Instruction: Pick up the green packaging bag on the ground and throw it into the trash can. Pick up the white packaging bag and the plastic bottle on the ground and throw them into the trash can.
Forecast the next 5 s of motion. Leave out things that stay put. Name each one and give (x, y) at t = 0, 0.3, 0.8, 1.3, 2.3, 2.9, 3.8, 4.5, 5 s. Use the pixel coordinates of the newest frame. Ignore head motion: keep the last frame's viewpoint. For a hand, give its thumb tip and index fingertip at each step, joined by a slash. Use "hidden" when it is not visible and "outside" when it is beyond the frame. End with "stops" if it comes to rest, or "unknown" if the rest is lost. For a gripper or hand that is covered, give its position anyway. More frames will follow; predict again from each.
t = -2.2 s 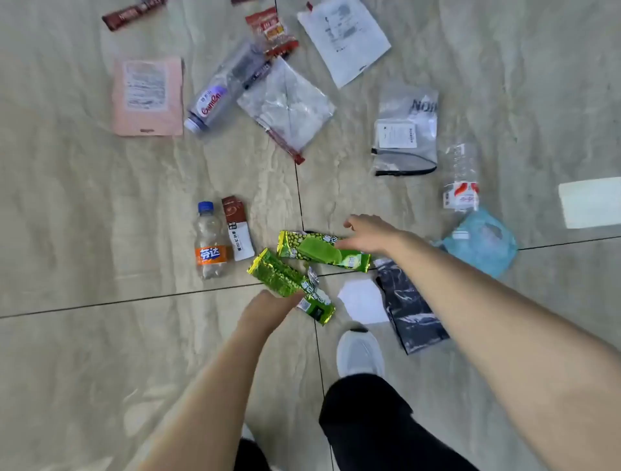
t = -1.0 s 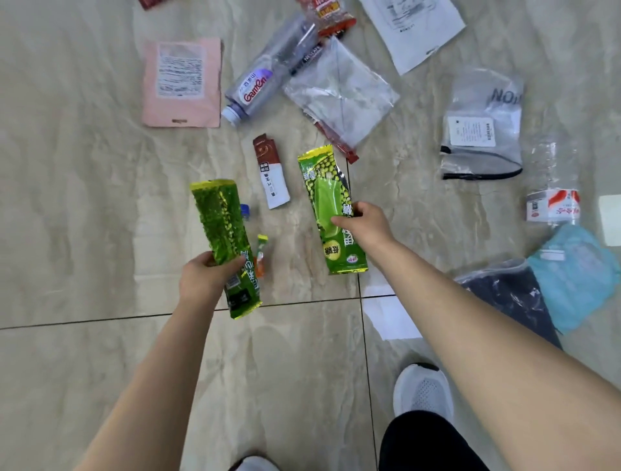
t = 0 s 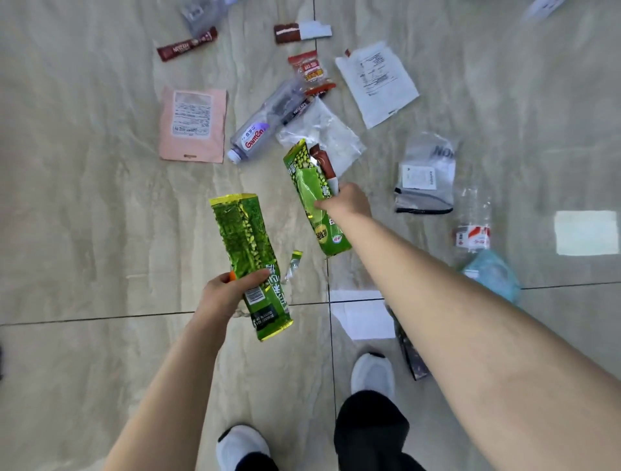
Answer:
dark green wrapper with barcode: (251, 264) (300, 150) outside outside outside stops
light green popsicle wrapper: (316, 199) (421, 92) outside outside outside stops
brown and white sachet: (325, 167) outside outside outside hidden hidden hidden hidden hidden
frosted white bag with black zipper: (426, 174) (426, 174) (426, 174) (426, 174) (426, 174) (426, 174) (431, 171) (473, 148) outside
clear bottle with red and white label: (474, 221) (474, 221) (474, 221) (474, 221) (474, 221) (474, 221) (473, 259) (564, 242) outside
left hand: (268, 272)/(260, 275) (372, 100)/(347, 120) outside outside outside outside (429, 180)/(393, 181) (466, 153)/(457, 152) outside
right hand: (313, 198)/(328, 193) (466, 31)/(480, 46) outside outside outside outside (464, 247)/(485, 256) (556, 205)/(554, 239) outside

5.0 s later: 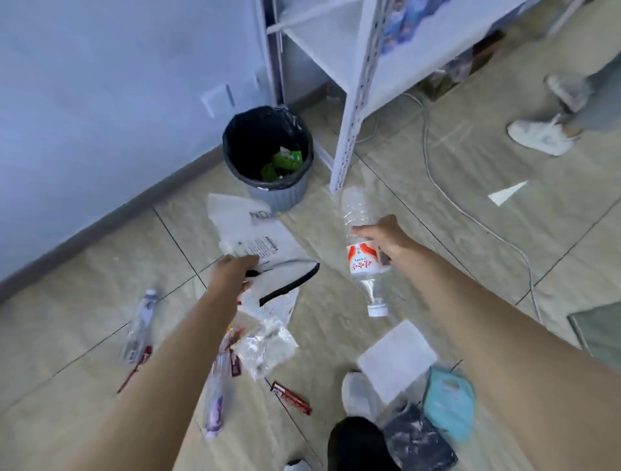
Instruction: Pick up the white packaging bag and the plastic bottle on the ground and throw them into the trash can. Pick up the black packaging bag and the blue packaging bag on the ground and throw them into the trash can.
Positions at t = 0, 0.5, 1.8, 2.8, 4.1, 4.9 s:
frosted white bag with black zipper: (262, 245) (249, 137) hidden hidden hidden hidden
clear bottle with red and white label: (363, 253) (295, 142) (249, 150) stops
black plastic bag: (417, 439) (417, 439) (417, 439) (406, 440) (324, 380) (269, 179)
light blue packaging bag: (449, 402) (449, 402) (449, 402) (447, 401) (372, 281) (265, 106)
left hand: (256, 258)/(251, 258) (252, 152)/(247, 151) (324, 409)/(299, 385) (426, 456)/(401, 467) (321, 403)/(313, 396) (246, 158)/(240, 155)
right hand: (349, 231)/(371, 228) (266, 107)/(285, 111) (382, 364)/(405, 344) (456, 408)/(469, 375) (377, 292)/(380, 275) (271, 105)/(276, 103)

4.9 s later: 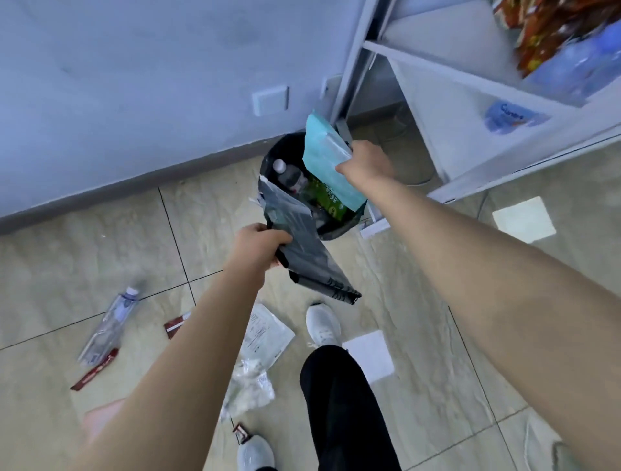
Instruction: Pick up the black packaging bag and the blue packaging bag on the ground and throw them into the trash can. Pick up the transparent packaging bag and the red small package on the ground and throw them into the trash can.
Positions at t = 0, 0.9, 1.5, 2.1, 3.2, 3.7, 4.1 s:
black plastic bag: (306, 243) (321, 181) stops
transparent plastic bag: (247, 390) (247, 390) (247, 390) (247, 390) (239, 395) (223, 361) (294, 254)
red stick sachet with barcode: (241, 433) (241, 433) (241, 433) (244, 432) (219, 426) (185, 405) (265, 286)
white printed packaging bag: (264, 337) (264, 337) (264, 337) (253, 337) (258, 332) (260, 267) (326, 165)
left hand: (290, 242)/(283, 237) (262, 315)/(234, 307) (243, 463)/(221, 466) (250, 440)/(242, 443) (231, 404)/(222, 409) (208, 375)/(198, 383) (282, 259)/(267, 263)
right hand: (341, 165)/(346, 159) (270, 209)/(296, 183) (246, 393)/(266, 364) (253, 354)/(267, 333) (265, 342)/(268, 331) (270, 282)/(271, 270) (341, 173)/(339, 162)

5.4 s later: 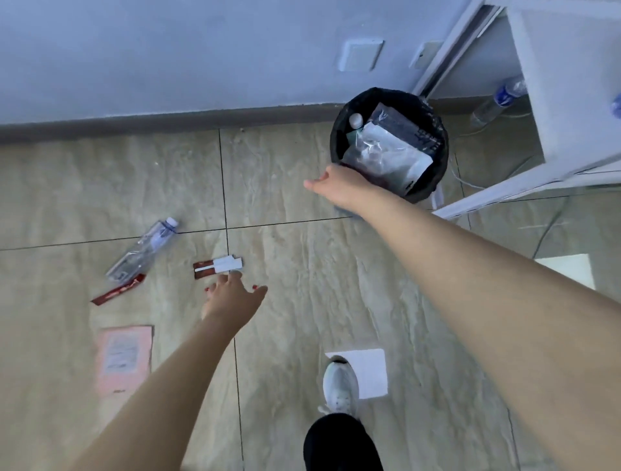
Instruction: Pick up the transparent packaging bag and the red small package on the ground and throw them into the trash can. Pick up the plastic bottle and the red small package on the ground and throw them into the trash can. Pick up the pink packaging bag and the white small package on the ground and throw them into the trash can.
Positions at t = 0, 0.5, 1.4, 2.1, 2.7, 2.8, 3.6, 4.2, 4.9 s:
clear Ganten bottle with purple label: (184, 361) (184, 361) (174, 352) (175, 316) (319, 179) (337, 169) (401, 167) stops
red and orange snack wrapper: (223, 297) (223, 297) (224, 304) (245, 250) (384, 115) (398, 106) (382, 145) stops
dark Nescafe stick sachet: (213, 343) (213, 343) (227, 347) (245, 305) (395, 175) (409, 156) hidden hidden hidden
left hand: (263, 287)/(238, 276) (156, 390)/(138, 375) (182, 352)/(170, 351) (188, 313)/(173, 310) (348, 147)/(321, 167) (366, 135)/(340, 159) (368, 152)/(337, 158) (134, 323)/(114, 312) (115, 364)/(94, 363)
right hand: (305, 180)/(324, 180) (175, 314)/(192, 311) (226, 310)/(243, 301) (253, 254)/(265, 242) (409, 116)/(415, 102) (419, 106)/(424, 93) (392, 119)/(402, 118) (201, 241)/(228, 220) (163, 319)/(183, 300)

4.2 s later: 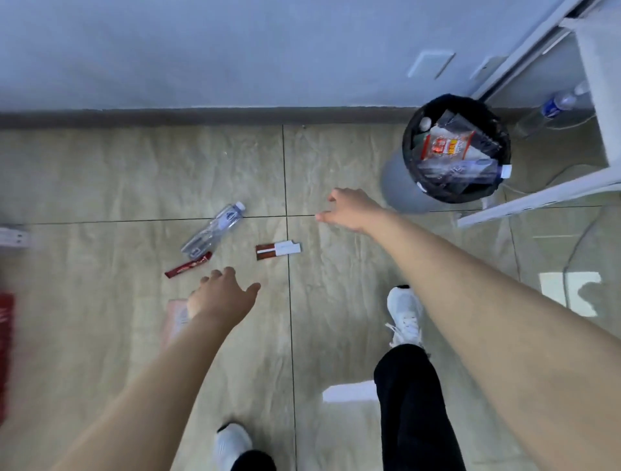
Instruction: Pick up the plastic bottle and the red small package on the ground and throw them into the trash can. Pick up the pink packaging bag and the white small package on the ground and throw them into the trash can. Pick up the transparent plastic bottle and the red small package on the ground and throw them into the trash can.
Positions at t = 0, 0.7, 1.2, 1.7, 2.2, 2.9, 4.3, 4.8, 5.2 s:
pink packaging bag: (176, 320) (176, 320) (200, 321) (215, 294) (264, 259) (440, 131) (451, 143) stops
torn white and brown sachet: (278, 250) (278, 250) (282, 246) (274, 246) (343, 213) (507, 123) hidden hidden hidden
left hand: (256, 281)/(231, 273) (192, 329)/(170, 329) (203, 310)/(176, 310) (215, 285)/(208, 283) (268, 244)/(256, 241) (446, 101)/(432, 90) (304, 185)/(278, 167) (170, 275)/(151, 254) (188, 273)/(178, 261)
right hand: (317, 215)/(331, 200) (239, 292)/(253, 276) (270, 248)/(271, 233) (259, 239)/(267, 237) (328, 192)/(336, 192) (504, 97)/(505, 104) (357, 152)/(383, 149) (200, 239)/(219, 214) (222, 238)/(207, 213)

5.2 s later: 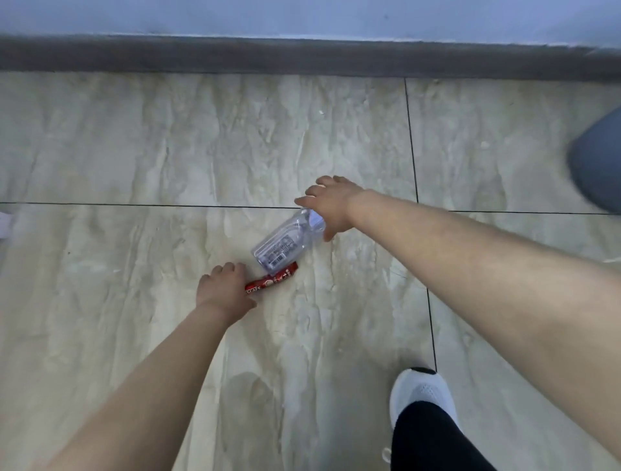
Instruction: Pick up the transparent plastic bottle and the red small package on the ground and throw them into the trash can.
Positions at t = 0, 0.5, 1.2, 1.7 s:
clear bottle with pale blue label: (294, 236) (379, 221) outside outside
red Nescafe stick sachet: (266, 281) (271, 263) outside outside
left hand: (257, 297)/(240, 276) (264, 286)/(247, 288) outside outside
right hand: (324, 238)/(298, 196) (378, 249)/(401, 213) outside outside

